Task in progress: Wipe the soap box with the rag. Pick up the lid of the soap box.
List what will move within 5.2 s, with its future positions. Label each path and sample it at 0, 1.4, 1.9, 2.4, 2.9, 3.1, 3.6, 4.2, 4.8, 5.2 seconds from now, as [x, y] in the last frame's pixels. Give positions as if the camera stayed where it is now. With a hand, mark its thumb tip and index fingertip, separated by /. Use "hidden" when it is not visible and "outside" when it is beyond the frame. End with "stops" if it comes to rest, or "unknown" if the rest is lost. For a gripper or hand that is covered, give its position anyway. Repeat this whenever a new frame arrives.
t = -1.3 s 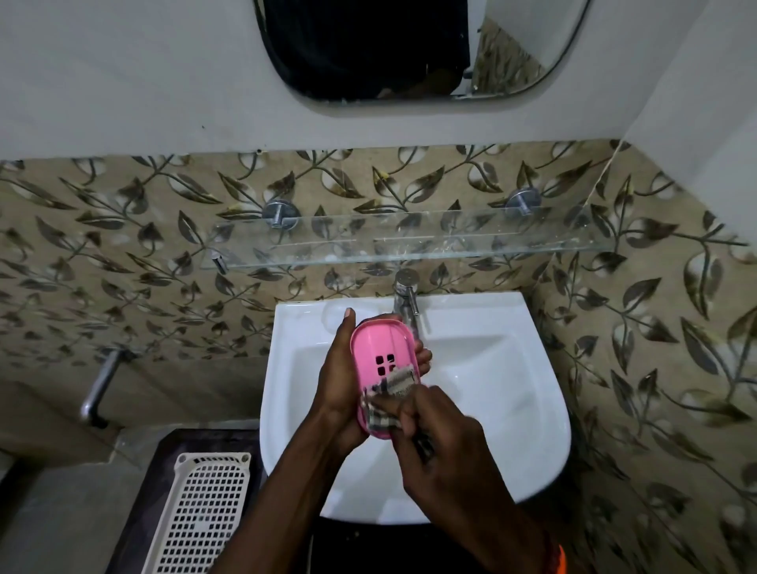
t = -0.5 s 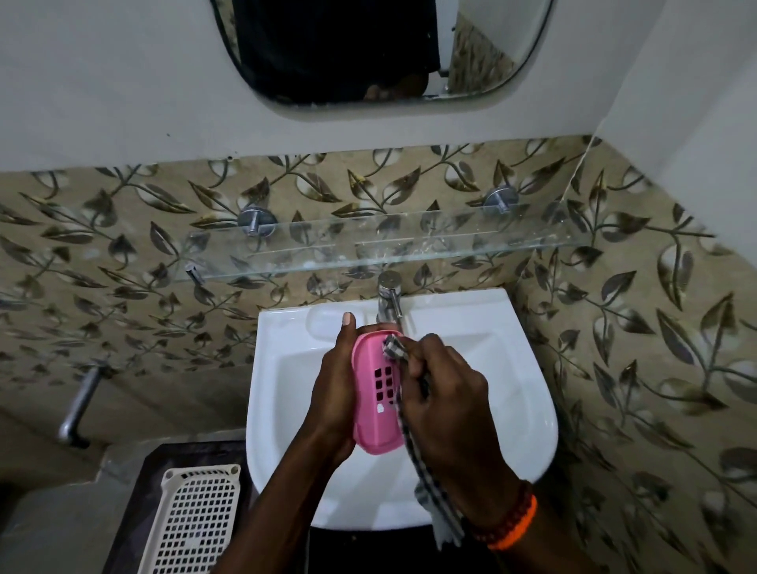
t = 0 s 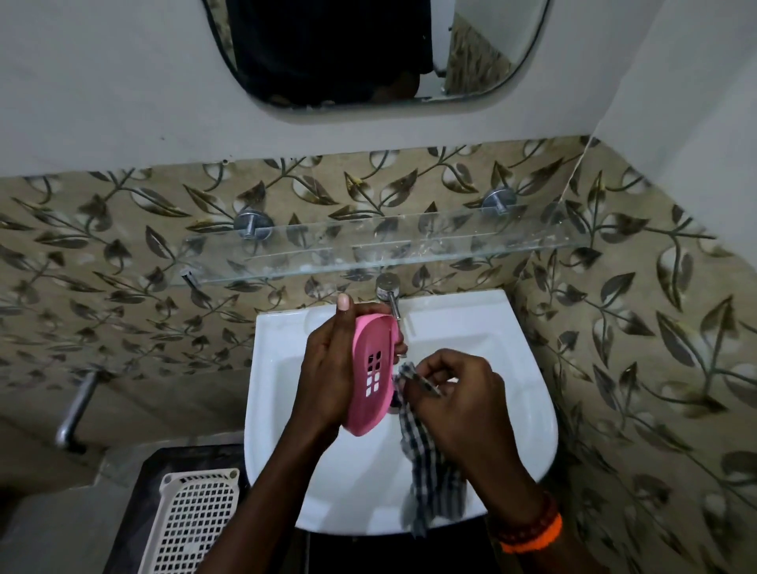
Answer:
pink soap box base: [371, 374] [384, 393] [387, 381] [399, 384] [389, 394] [349, 405] [301, 381] [288, 352] [298, 394] [326, 332]
white patterned soap box lid: [322, 318] [322, 318] [322, 318] [322, 318] [322, 318] [322, 318] [322, 318] [334, 312] [358, 335] [380, 318]
checkered rag: [428, 462] [408, 411] [439, 454] [439, 446] [433, 447] [419, 458] [405, 444] [417, 450] [443, 397] [460, 379]
left hand: [341, 293]/[387, 311] [379, 319]/[432, 338] [372, 316]/[400, 332] [401, 350]/[419, 360] [374, 362]/[390, 370] [332, 369]/[345, 370] [310, 327]/[306, 350] [308, 320]/[302, 320] [331, 345]/[326, 350] [349, 324]/[340, 318]
right hand: [403, 375]/[417, 384] [399, 339]/[396, 332] [430, 369]/[430, 368] [415, 365]/[407, 353] [404, 408]/[390, 400] [387, 402]/[392, 406] [378, 406]/[388, 414] [396, 423]/[408, 429] [394, 351]/[399, 362] [413, 341]/[409, 330]

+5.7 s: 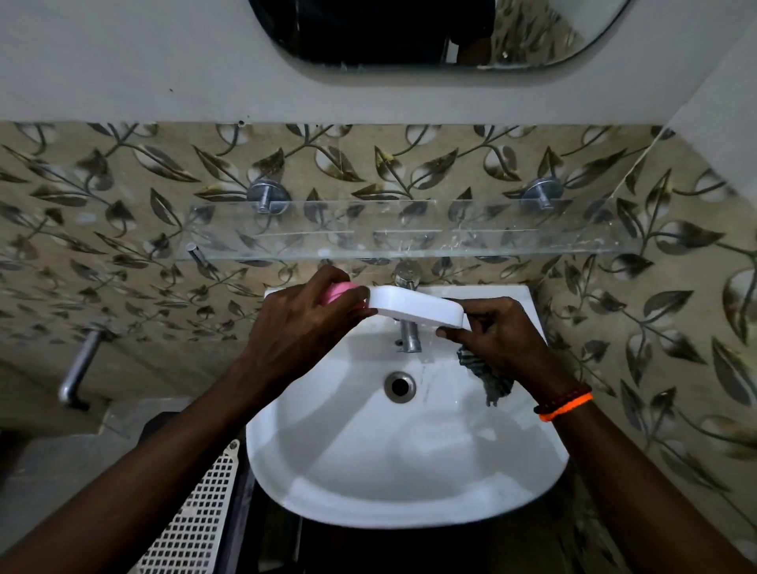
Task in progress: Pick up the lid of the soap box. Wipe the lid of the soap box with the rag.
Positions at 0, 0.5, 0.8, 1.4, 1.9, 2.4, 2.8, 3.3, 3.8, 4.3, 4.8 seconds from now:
pink soap box base: [338, 293] [344, 335] [387, 406] [388, 422] [373, 451] [388, 468] [393, 460] [425, 364] [427, 373] [433, 354] [407, 418]
white patterned soap box lid: [415, 307] [415, 321] [414, 347] [394, 366] [397, 398] [381, 411] [396, 391] [387, 376] [394, 389] [402, 366] [399, 354]
checkered rag: [486, 373] [483, 404] [464, 449] [462, 481] [445, 389] [396, 348] [441, 522] [401, 441] [416, 479] [449, 466] [452, 397]
left hand: [367, 304]/[355, 291] [359, 305]/[360, 296] [372, 384]/[389, 359] [391, 359]/[402, 340] [398, 378]/[405, 353] [398, 356]/[418, 354] [405, 358]/[423, 363] [374, 344]/[410, 349] [391, 353]/[403, 337] [361, 319]/[420, 342] [370, 311]/[394, 340]
right hand: [439, 327]/[439, 295] [434, 352]/[446, 358] [425, 369]/[463, 399] [404, 385]/[428, 432] [443, 381]/[436, 340] [394, 384]/[369, 354] [399, 396]/[400, 434] [417, 422]/[367, 413] [411, 441]/[382, 444] [423, 403]/[410, 382] [436, 343]/[434, 339]

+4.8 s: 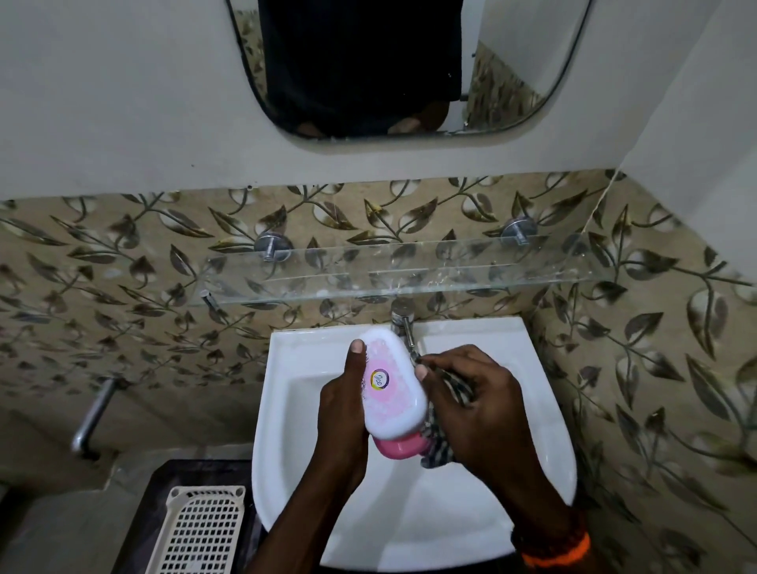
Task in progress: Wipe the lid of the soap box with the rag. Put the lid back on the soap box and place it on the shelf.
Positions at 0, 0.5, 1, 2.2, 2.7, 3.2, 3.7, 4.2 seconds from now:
pink soap box base: [402, 445] [361, 437] [384, 482] [383, 476] [276, 486] [185, 445] [242, 394] [364, 432]
white patterned soap box lid: [390, 382] [366, 381] [393, 441] [409, 412] [294, 438] [221, 479] [266, 430] [392, 422]
checkered rag: [440, 420] [418, 472] [416, 505] [411, 438] [367, 425] [340, 329] [332, 331] [340, 338]
left hand: [363, 343]/[389, 371] [346, 337]/[349, 395] [372, 368]/[397, 417] [387, 381]/[393, 433] [260, 405]/[282, 418] [185, 439]/[203, 451] [232, 387]/[253, 416] [370, 388]/[387, 381]
right hand: [423, 370]/[421, 367] [403, 432]/[405, 429] [409, 408]/[380, 388] [403, 472]/[375, 459] [396, 390]/[385, 381] [367, 322]/[357, 312] [321, 355]/[318, 345] [356, 456]/[393, 370]

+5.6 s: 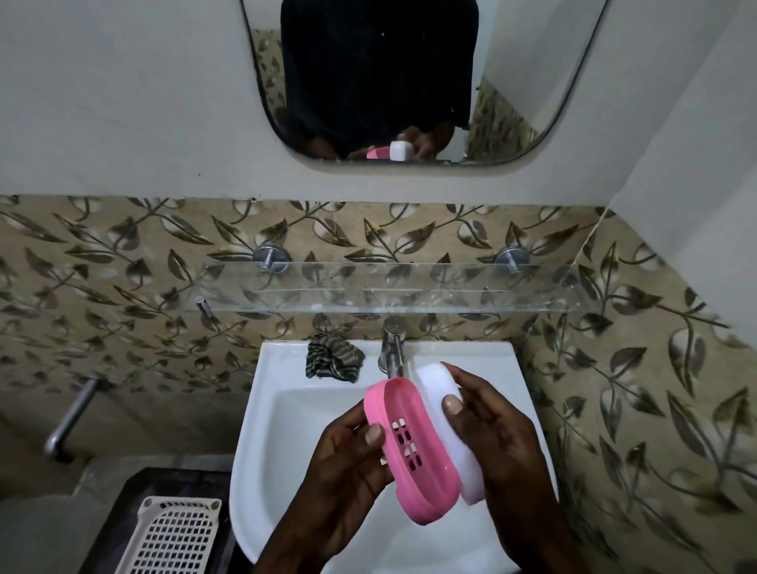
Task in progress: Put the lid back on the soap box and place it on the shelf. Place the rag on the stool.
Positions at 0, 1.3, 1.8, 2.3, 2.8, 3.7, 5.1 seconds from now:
pink soap box base: [412, 450] [397, 403] [394, 288] [394, 294] stops
white patterned soap box lid: [455, 431] [416, 371] [400, 257] [397, 266] stops
checkered rag: [334, 357] [334, 357] [334, 357] [334, 357] [334, 357] [329, 352] [271, 406]
left hand: [392, 422]/[406, 397] [387, 400]/[377, 337] [386, 294]/[361, 244] [386, 294]/[367, 248] [389, 298]/[364, 256] [311, 366]/[318, 367] [215, 374]/[220, 365]
right hand: [449, 404]/[439, 367] [426, 431]/[436, 334] [435, 289]/[422, 239] [429, 291]/[417, 250] [420, 305]/[417, 248] [347, 381]/[353, 354] [335, 429]/[331, 424]

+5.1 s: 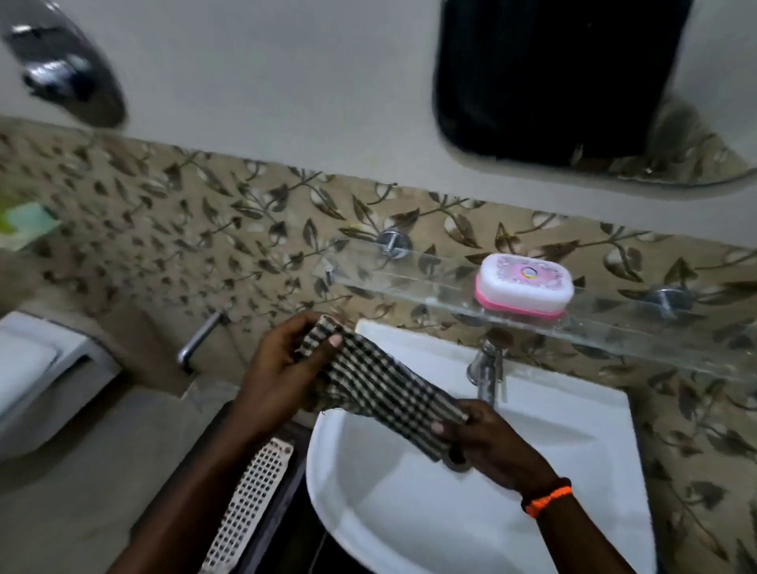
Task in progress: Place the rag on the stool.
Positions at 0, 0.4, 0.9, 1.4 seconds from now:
checkered rag: [378, 385] [187, 491] [203, 498] [211, 496]
left hand: [336, 341]/[342, 334] [115, 534]/[119, 529] [172, 547]/[176, 528] [190, 549]/[182, 530]
right hand: [426, 426]/[420, 419] [265, 414]/[254, 408] [258, 449]/[253, 450] [254, 447]/[254, 446]

